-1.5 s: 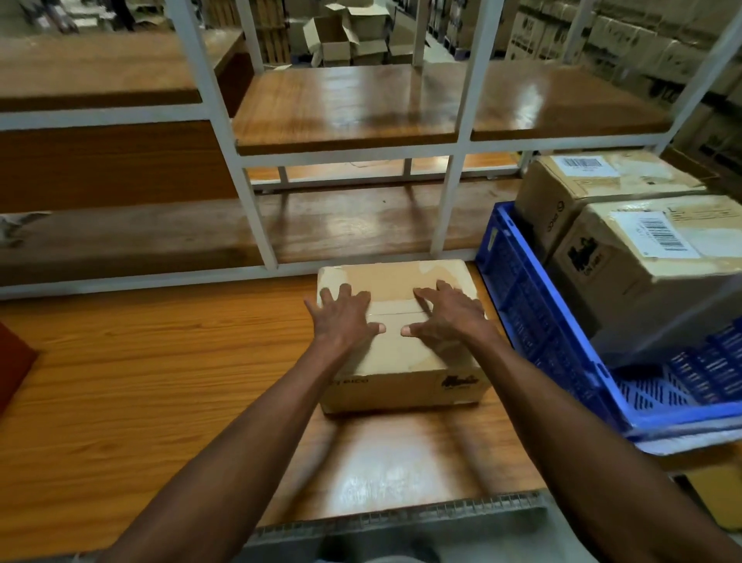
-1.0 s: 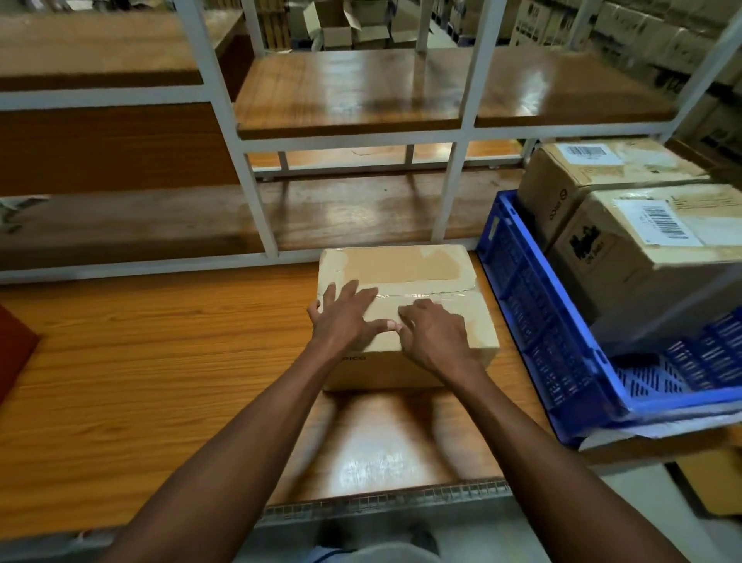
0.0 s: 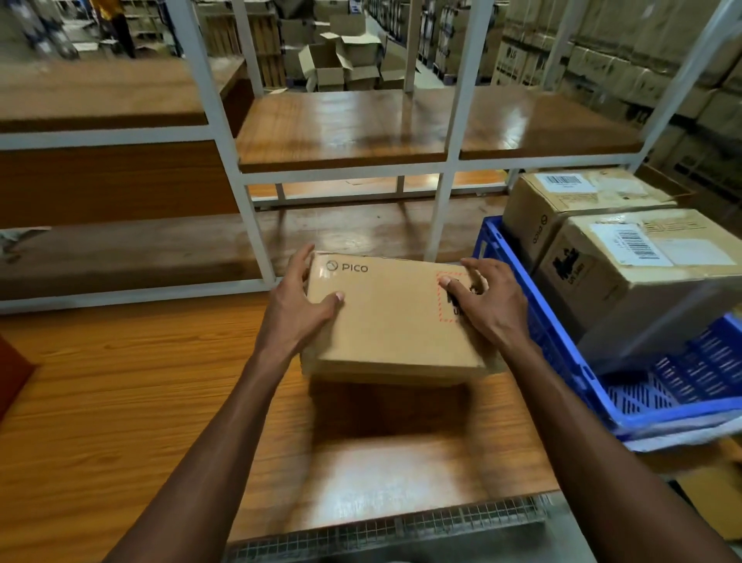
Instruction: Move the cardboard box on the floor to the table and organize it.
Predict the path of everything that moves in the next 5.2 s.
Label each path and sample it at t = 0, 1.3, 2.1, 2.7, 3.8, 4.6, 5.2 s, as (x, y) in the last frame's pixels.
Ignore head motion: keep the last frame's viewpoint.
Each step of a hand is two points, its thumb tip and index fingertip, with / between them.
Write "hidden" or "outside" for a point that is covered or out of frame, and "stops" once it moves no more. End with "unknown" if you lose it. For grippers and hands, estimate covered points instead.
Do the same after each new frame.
taped PICO cardboard box: (397, 318) (414, 329) (415, 330) (365, 313) (408, 314) (394, 320) (394, 318)
left hand: (339, 293)/(306, 240) (404, 286)/(390, 248) (406, 295)/(395, 268) (294, 284)/(296, 265) (331, 358)/(321, 344) (367, 278)/(371, 255) (384, 279)/(365, 243)
right hand: (446, 277)/(464, 259) (418, 305)/(419, 258) (471, 276)/(494, 246) (459, 334)/(453, 343) (369, 290)/(395, 253) (396, 262)/(400, 241) (406, 273)/(408, 239)

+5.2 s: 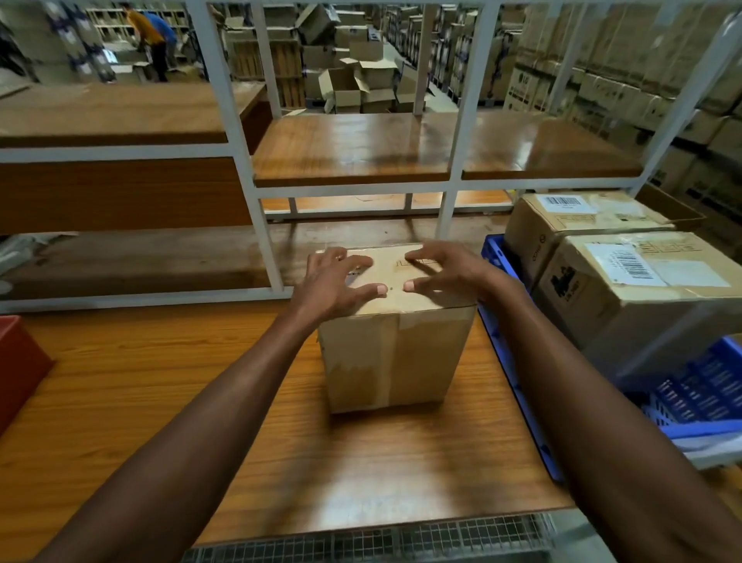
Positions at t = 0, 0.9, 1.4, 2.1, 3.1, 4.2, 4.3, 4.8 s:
taped PICO cardboard box: (392, 327) (385, 341) (369, 349) (391, 350) (398, 317) (395, 303) stops
left hand: (383, 289)/(366, 255) (368, 373)/(310, 322) (366, 374)/(283, 365) (333, 349)/(320, 318) (341, 321)/(335, 308) (341, 306)/(336, 294) (341, 306)/(334, 294) (341, 303)/(315, 294)
right hand: (404, 284)/(408, 253) (422, 371)/(459, 331) (427, 387)/(415, 389) (483, 353)/(490, 344) (455, 323)/(470, 309) (448, 310)/(460, 296) stops

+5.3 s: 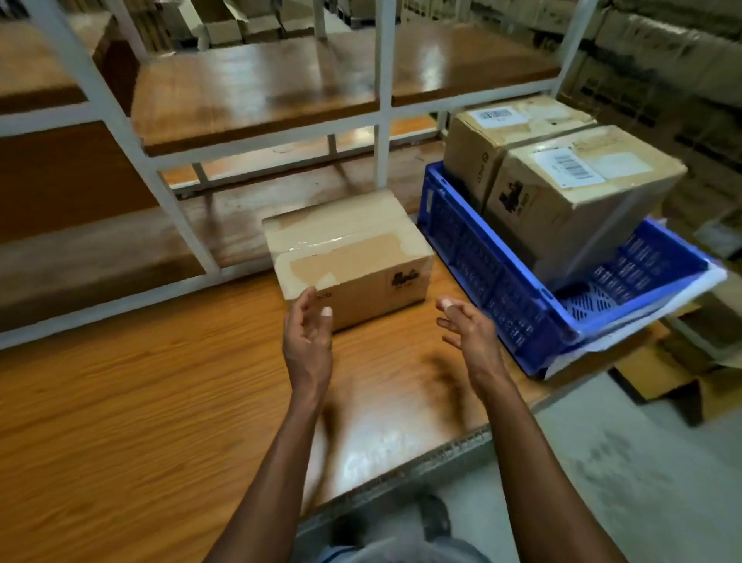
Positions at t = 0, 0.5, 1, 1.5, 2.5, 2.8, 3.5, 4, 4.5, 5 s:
taped PICO cardboard box with two brown streaks: hidden outside outside outside outside outside outside outside outside (545, 513)
left hand: (326, 309)/(310, 288) (461, 473)/(472, 477) outside outside outside outside outside outside outside outside/(513, 550)
right hand: (445, 301)/(437, 300) (555, 526)/(542, 520) outside outside outside outside outside outside outside outside

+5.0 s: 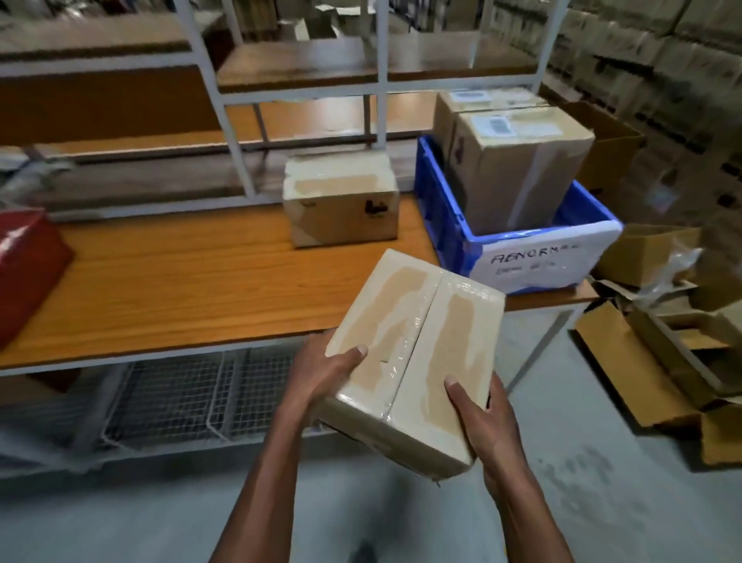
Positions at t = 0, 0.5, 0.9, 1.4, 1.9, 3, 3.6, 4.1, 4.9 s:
taped PICO cardboard box with two brown streaks: (412, 360) (372, 290) (370, 259) (349, 254) (349, 255) (349, 255) (346, 250) stops
left hand: (362, 347)/(355, 329) (338, 281)/(320, 268) (329, 235)/(320, 217) (336, 235)/(319, 204) (334, 253)/(326, 219) (342, 249)/(335, 218) (341, 255)/(332, 240) (339, 267)/(340, 245) (309, 276)/(309, 246)
right hand: (450, 380)/(467, 362) (390, 294)/(413, 279) (335, 286)/(383, 284) (369, 219)/(374, 213) (358, 242)/(358, 208) (361, 245)/(357, 206) (359, 255)/(369, 233) (362, 267)/(370, 244) (378, 267)/(380, 240)

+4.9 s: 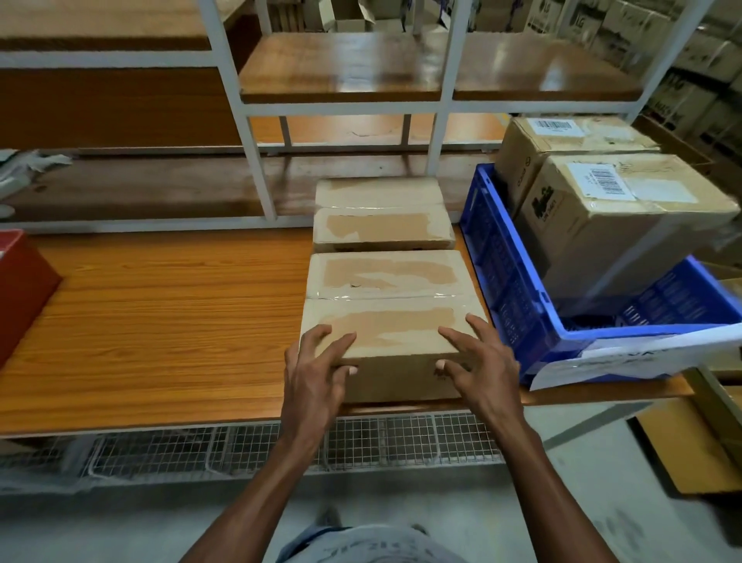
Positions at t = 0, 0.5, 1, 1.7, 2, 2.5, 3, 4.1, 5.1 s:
taped PICO cardboard box with two brown streaks: (392, 323) (393, 298) (393, 291) (389, 286) (392, 283) (392, 287) (395, 327) (400, 323) (394, 318)
left hand: (347, 367)/(350, 329) (364, 297)/(349, 251) (381, 270)/(371, 244) (386, 281)/(382, 265) (382, 284)/(383, 259) (346, 318)/(342, 272) (351, 290)/(334, 249) (394, 314)/(383, 282) (387, 330)/(362, 291)
right hand: (439, 363)/(442, 326) (435, 269)/(456, 248) (406, 262)/(426, 240) (393, 272)/(411, 249) (399, 279)/(409, 277) (428, 313)/(447, 266) (441, 282)/(472, 243) (418, 314)/(427, 281) (422, 337)/(431, 340)

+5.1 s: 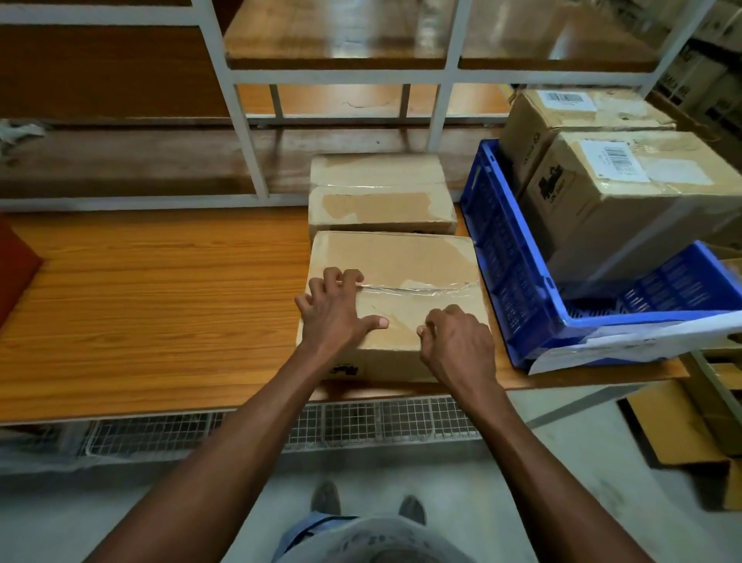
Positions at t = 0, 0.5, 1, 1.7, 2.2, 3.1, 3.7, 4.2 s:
taped PICO cardboard box with two brown streaks: (394, 304) (395, 305) (396, 311) (397, 309) (400, 306) (397, 305) (361, 269) (385, 277)
left hand: (388, 317)/(361, 276) (355, 354)/(358, 310) (344, 287)/(322, 245) (364, 275)/(351, 241) (391, 297)/(379, 265) (316, 296)/(306, 288) (323, 245)/(335, 216) (367, 254)/(368, 224)
right hand: (423, 324)/(432, 327) (424, 369)/(435, 314) (445, 286)/(463, 256) (404, 272)/(419, 235) (396, 287)/(401, 279) (435, 297)/(459, 267) (464, 272)/(462, 267) (446, 307)/(430, 315)

